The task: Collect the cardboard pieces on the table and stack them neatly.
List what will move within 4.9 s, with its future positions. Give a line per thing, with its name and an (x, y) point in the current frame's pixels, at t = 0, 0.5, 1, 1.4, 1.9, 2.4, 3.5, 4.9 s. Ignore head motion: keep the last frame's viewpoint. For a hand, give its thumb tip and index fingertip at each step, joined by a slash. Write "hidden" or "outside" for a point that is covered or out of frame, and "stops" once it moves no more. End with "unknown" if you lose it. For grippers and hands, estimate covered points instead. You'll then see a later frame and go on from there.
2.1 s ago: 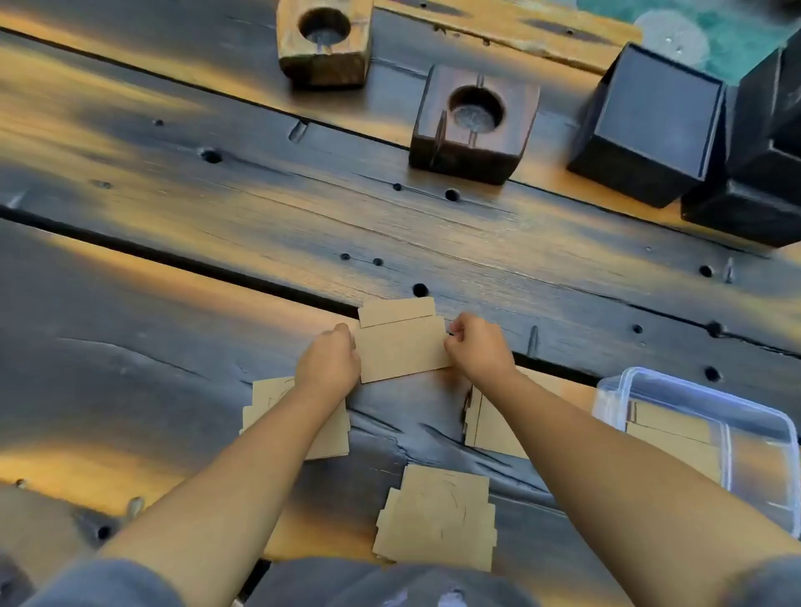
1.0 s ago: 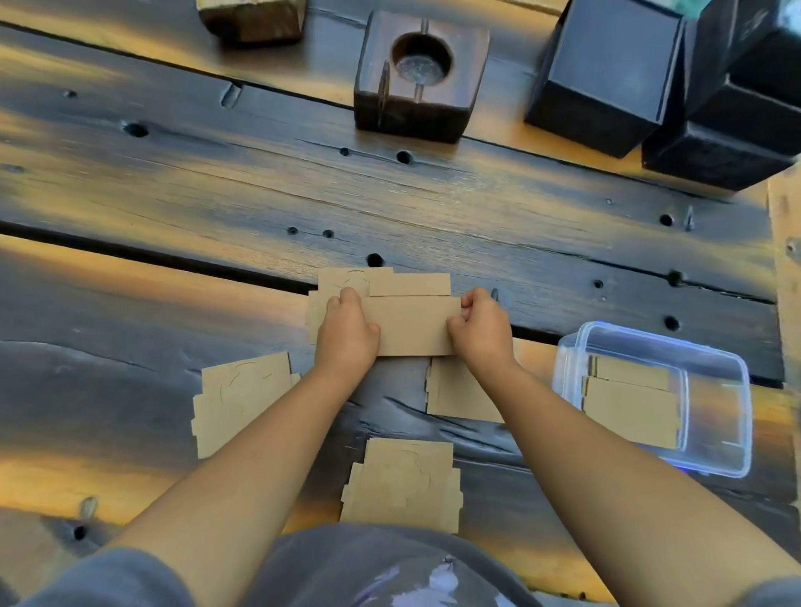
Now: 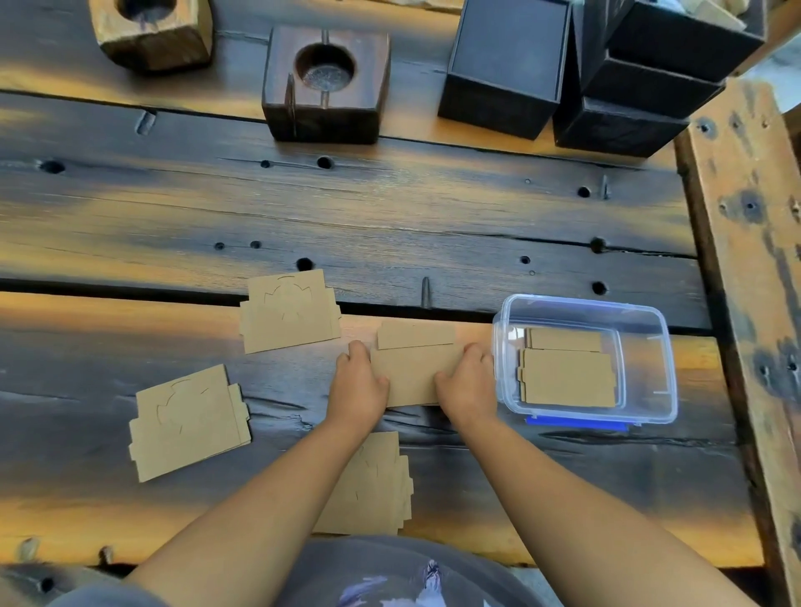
stack of brown cardboard pieces: (416, 367) (402, 371) (306, 324) (284, 308) (295, 311) (340, 395) (356, 486) (178, 419)
left hand: (381, 376)/(370, 361) (371, 374)/(356, 372) (273, 338)/(255, 331) (253, 321)/(235, 315) (262, 327)/(255, 320) (301, 401)/(283, 395) (316, 502)/(296, 487) (137, 441)/(125, 436)
right hand: (444, 375)/(463, 357) (437, 370)/(450, 361) (346, 318)/(355, 307) (325, 301)/(331, 294) (337, 306)/(344, 297) (386, 398)/(393, 381) (399, 491)/(411, 468) (203, 412)/(230, 387)

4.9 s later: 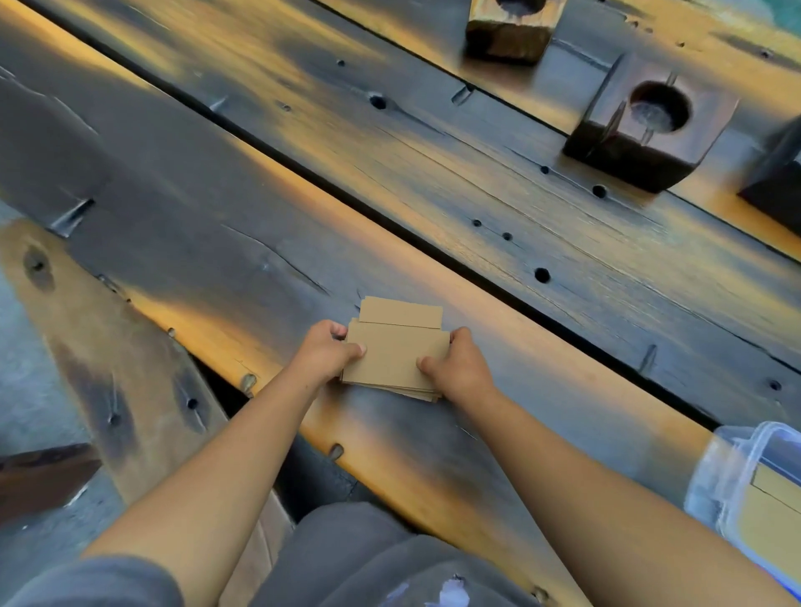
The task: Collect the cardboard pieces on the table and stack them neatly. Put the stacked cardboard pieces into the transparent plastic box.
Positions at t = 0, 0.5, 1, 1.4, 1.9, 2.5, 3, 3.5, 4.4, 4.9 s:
stack of brown cardboard pieces: (397, 349) (401, 352) (415, 369) (524, 408) (799, 497) outside outside outside outside hidden
left hand: (363, 349)/(352, 339) (372, 353)/(358, 347) (390, 370)/(381, 366) (487, 404)/(473, 396) (729, 470)/(682, 441) outside/(795, 505) (800, 535)/(748, 493) (796, 542)/(738, 495) outside outside
right hand: (421, 356)/(445, 346) (423, 364)/(449, 354) (435, 374)/(461, 367) (540, 416)/(568, 411) outside outside outside outside outside outside

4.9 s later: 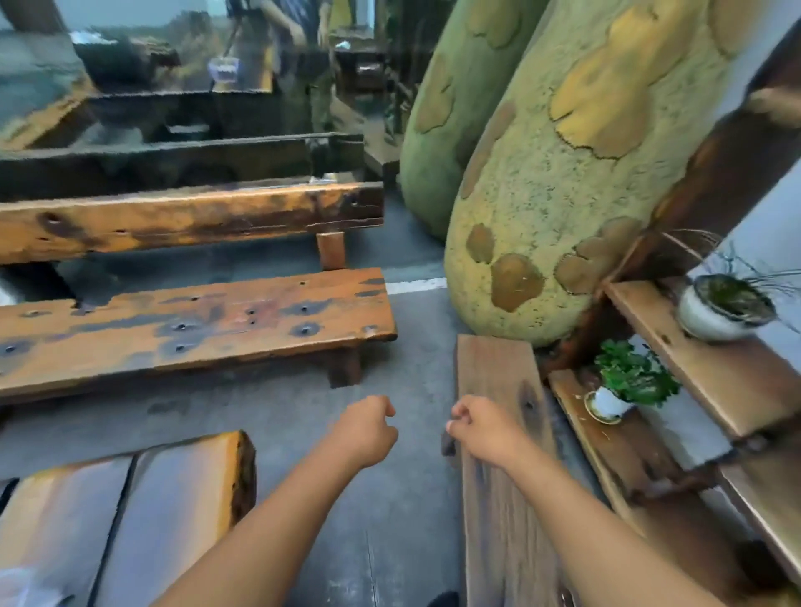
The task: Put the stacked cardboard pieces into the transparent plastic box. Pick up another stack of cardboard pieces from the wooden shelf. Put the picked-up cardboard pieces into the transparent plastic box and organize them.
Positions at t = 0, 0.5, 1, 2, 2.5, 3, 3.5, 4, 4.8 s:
left hand: (392, 423)/(391, 407) (679, 406)/(679, 405) outside outside outside outside outside outside outside
right hand: (449, 426)/(453, 424) (744, 437)/(739, 436) outside outside outside outside outside outside outside

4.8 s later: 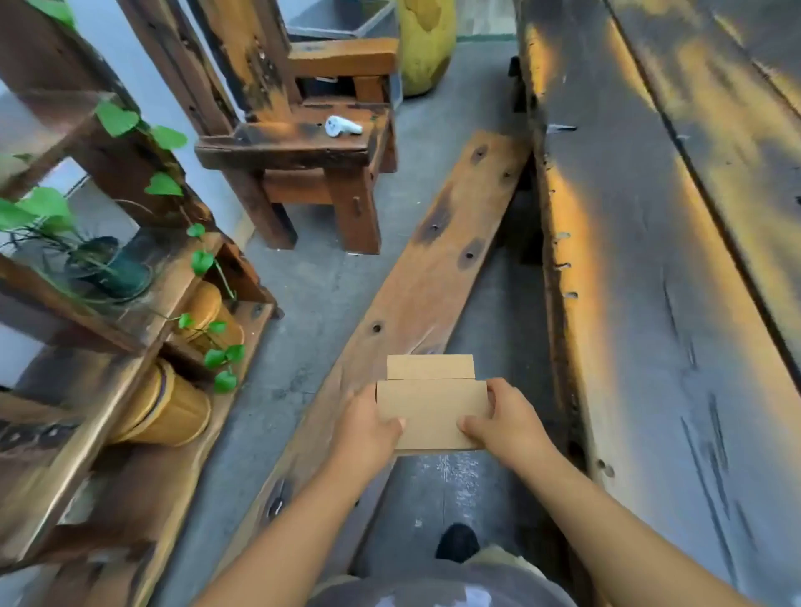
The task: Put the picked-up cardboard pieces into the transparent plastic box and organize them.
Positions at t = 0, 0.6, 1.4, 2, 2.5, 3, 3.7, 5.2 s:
thick stack of brown cardboard pieces: (431, 405) (648, 427) outside outside outside outside outside outside
left hand: (400, 423)/(398, 394) (609, 408)/(613, 385) outside outside outside outside outside outside
right hand: (460, 420)/(475, 394) (670, 462)/(710, 461) outside outside outside outside outside outside

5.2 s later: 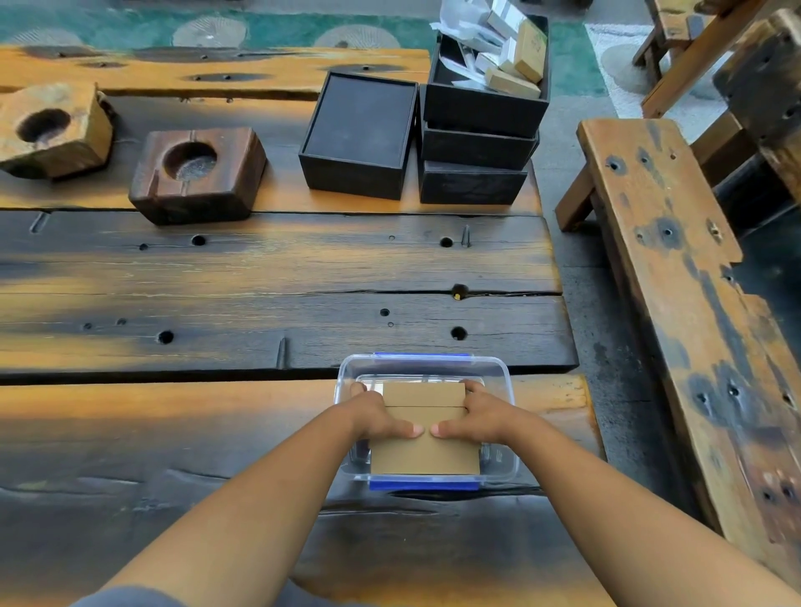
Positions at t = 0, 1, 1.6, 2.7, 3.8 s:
left hand: (423, 430)/(379, 404) (423, 442)/(412, 432) (414, 439)/(391, 425) (422, 448)/(383, 420) (407, 449)/(387, 435)
right hand: (428, 429)/(451, 391) (437, 442)/(462, 433) (435, 423)/(455, 412) (436, 445)/(463, 418) (436, 449)/(460, 434)

